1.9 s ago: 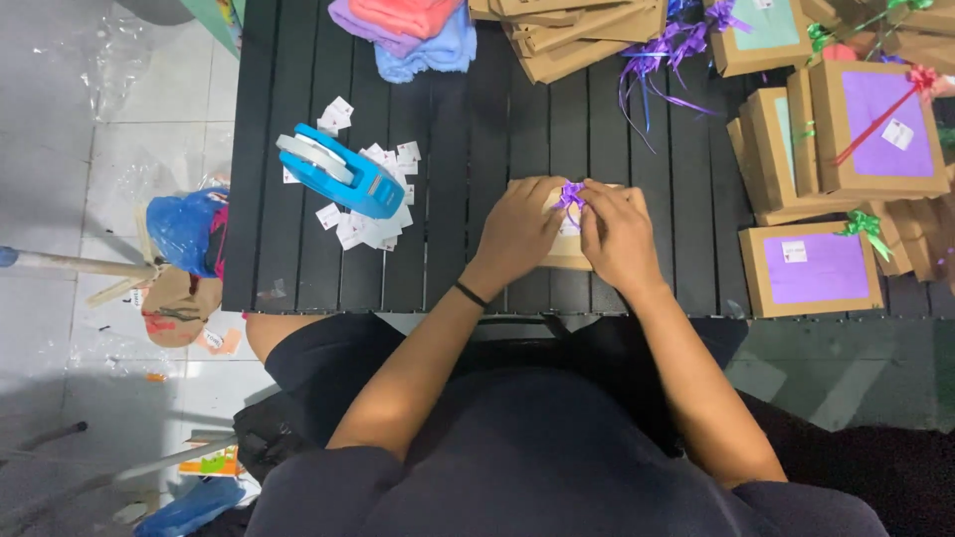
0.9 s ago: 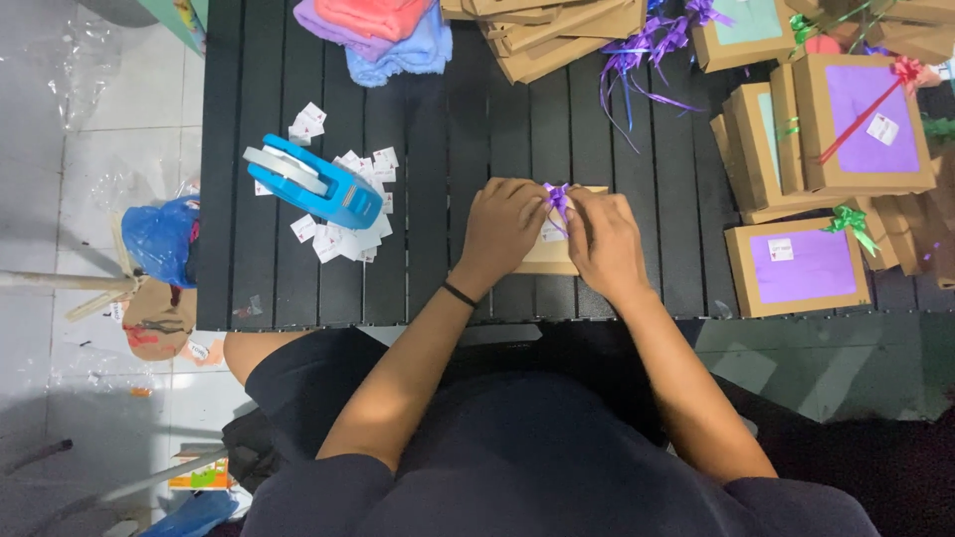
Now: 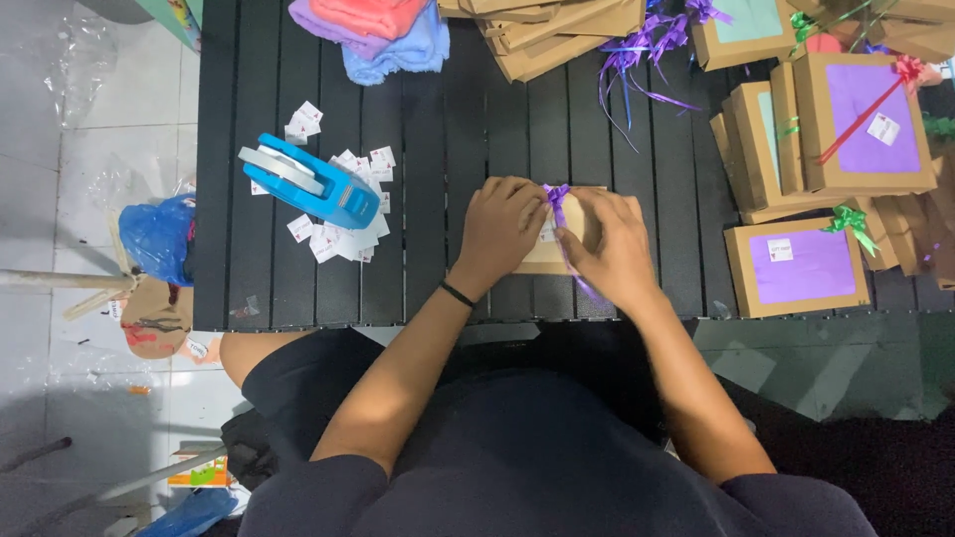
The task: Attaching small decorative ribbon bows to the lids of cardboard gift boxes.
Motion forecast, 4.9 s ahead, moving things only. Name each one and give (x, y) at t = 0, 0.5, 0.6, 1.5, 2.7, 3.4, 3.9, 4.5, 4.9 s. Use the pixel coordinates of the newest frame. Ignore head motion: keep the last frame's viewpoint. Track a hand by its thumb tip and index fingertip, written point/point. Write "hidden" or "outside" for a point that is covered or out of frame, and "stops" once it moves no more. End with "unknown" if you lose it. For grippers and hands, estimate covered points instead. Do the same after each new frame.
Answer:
right hand: (561, 233)/(566, 192) (548, 260)/(548, 245) (542, 262)/(542, 252) (547, 281)/(536, 274) (547, 287)/(543, 277) stops

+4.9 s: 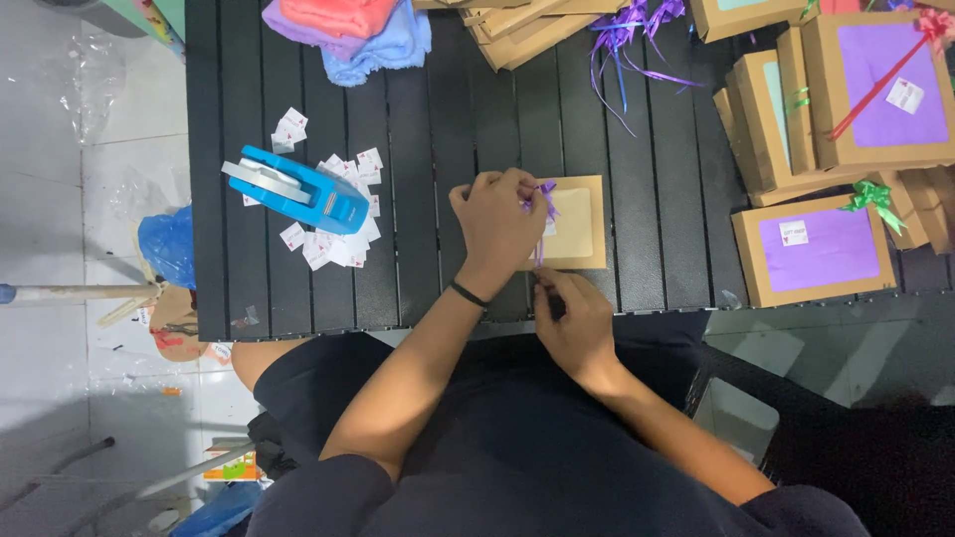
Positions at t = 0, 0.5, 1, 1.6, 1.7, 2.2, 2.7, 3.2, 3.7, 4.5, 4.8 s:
purple ribbon bow: (539, 195) (539, 192) (537, 185) (539, 187) (537, 187) (541, 188) (556, 182) (552, 184) stops
piece of clear tape: hidden hidden hidden hidden hidden hidden hidden (356, 203) (370, 205) (561, 183) (556, 192)
left hand: (533, 193)/(535, 188) (533, 190)/(528, 174) (531, 185)/(525, 165) (534, 187)/(528, 169) (536, 187)/(530, 167) (542, 193)/(532, 174) (555, 186)/(548, 169) (548, 186)/(541, 169) (548, 185)/(540, 171) (537, 190)/(543, 188) (541, 187)/(545, 186)
right hand: (541, 284)/(536, 270) (542, 285)/(539, 268) (537, 282)/(538, 268) (522, 293)/(534, 270) (504, 261)/(518, 258) (316, 189)/(328, 191) (320, 198)/(326, 196) (360, 210)/(377, 201) (377, 201)/(380, 197) (570, 187)/(582, 174) (572, 187)/(576, 176)

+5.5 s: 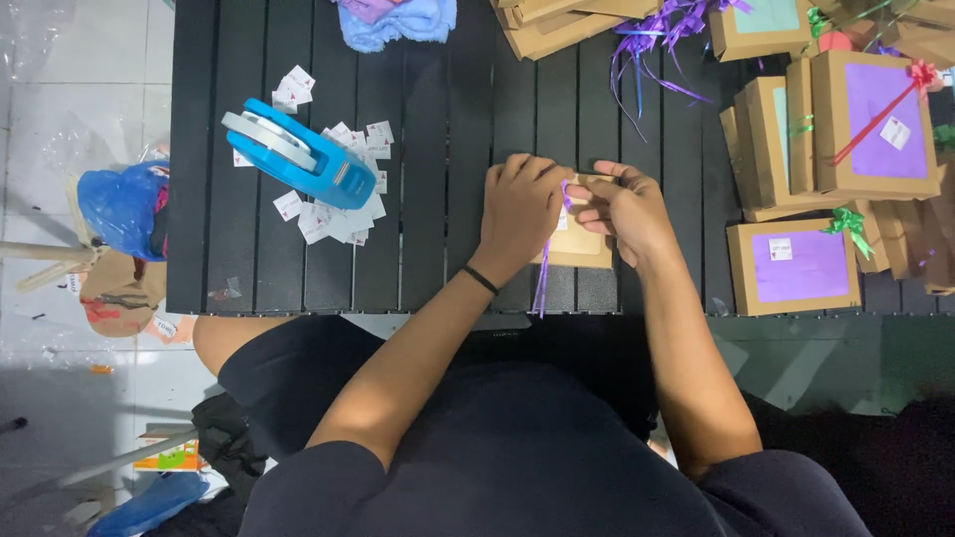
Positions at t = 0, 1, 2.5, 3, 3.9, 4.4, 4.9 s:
right hand: (589, 180)/(595, 172) (597, 183)/(620, 172) (593, 179)/(611, 173) (592, 180)/(612, 173) (593, 189)/(612, 181) (598, 195)/(576, 190) (594, 196)/(578, 198)

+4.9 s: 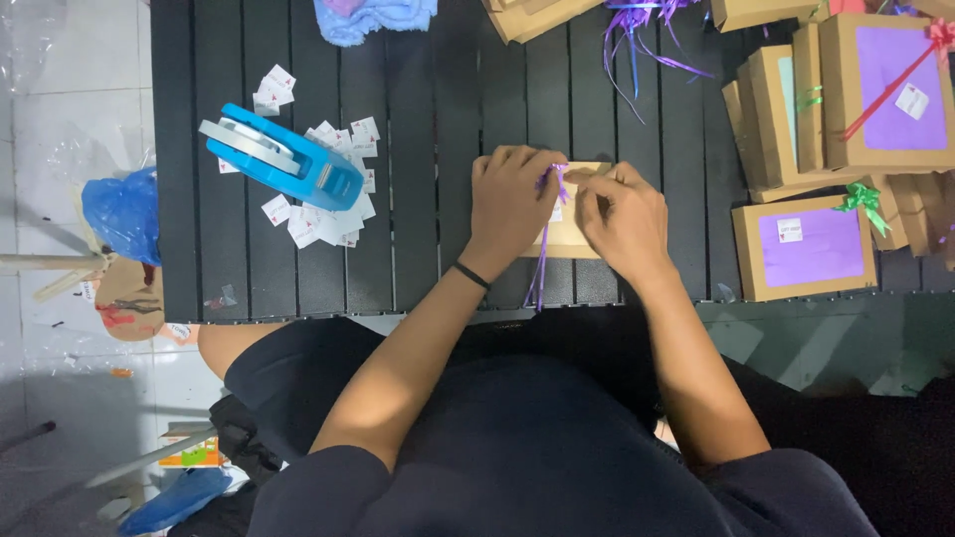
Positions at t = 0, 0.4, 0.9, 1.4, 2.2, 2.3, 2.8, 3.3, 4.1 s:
right hand: (588, 186)/(572, 189) (584, 184)/(581, 173) (582, 183)/(578, 174) (579, 180)/(578, 170) (576, 172)/(572, 173) (575, 173)/(574, 175) (577, 171)/(573, 173) (578, 173)/(572, 177) (586, 170)/(580, 167)

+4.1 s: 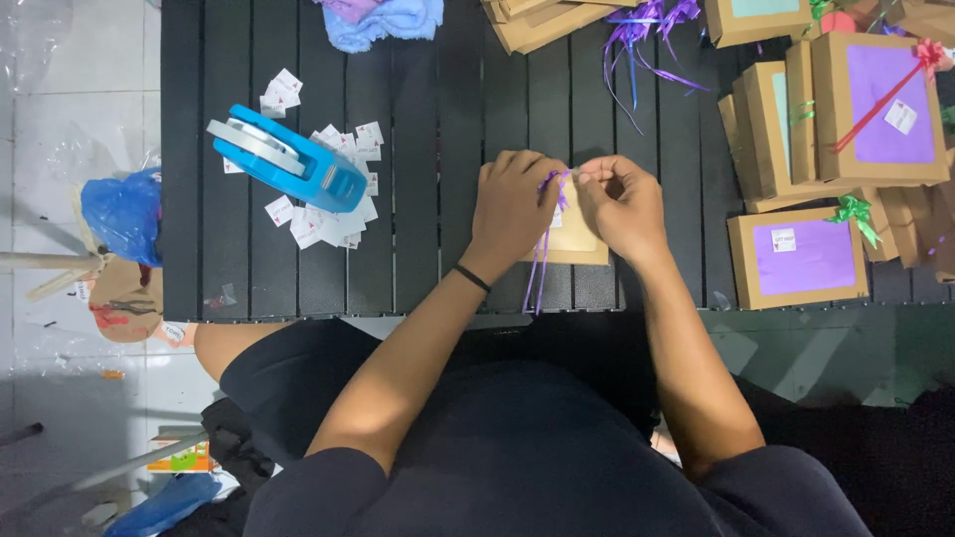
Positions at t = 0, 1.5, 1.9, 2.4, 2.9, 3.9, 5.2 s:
right hand: (586, 178)/(580, 175) (582, 181)/(594, 140) (581, 183)/(592, 142) (574, 183)/(587, 142) (574, 181)/(586, 142) (582, 181)/(593, 138) (573, 181)/(594, 135)

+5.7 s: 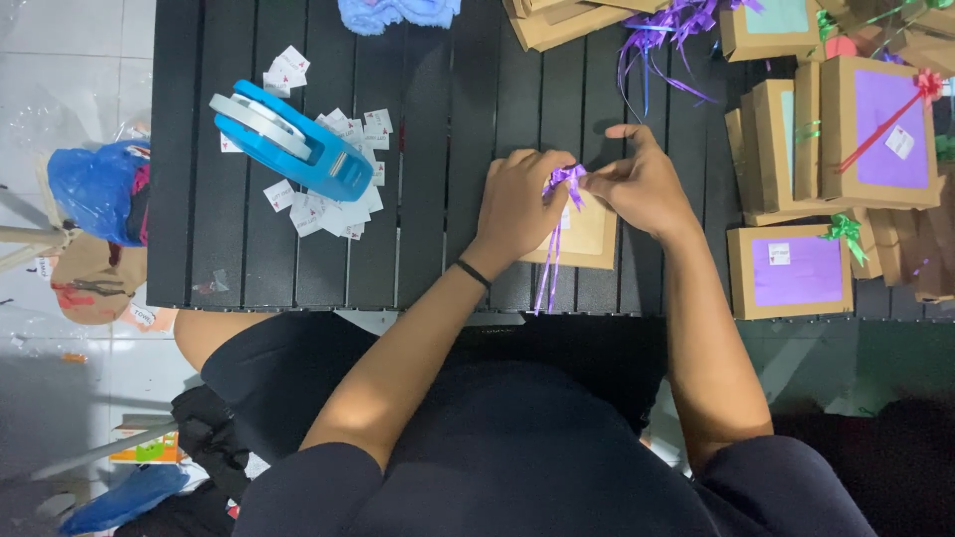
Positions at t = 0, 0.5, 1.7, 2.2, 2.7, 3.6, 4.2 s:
left hand: (566, 184)/(571, 166) (566, 182)/(570, 168) (567, 185)/(570, 169) (568, 183)/(570, 169) (567, 185)/(569, 170) (525, 167)/(533, 157) (370, 207)/(325, 194)
right hand: (586, 186)/(609, 140) (587, 185)/(609, 140) (585, 183)/(592, 159) (587, 180)/(594, 163) (581, 184)/(582, 175) (599, 190)/(585, 177) (479, 163)/(473, 153)

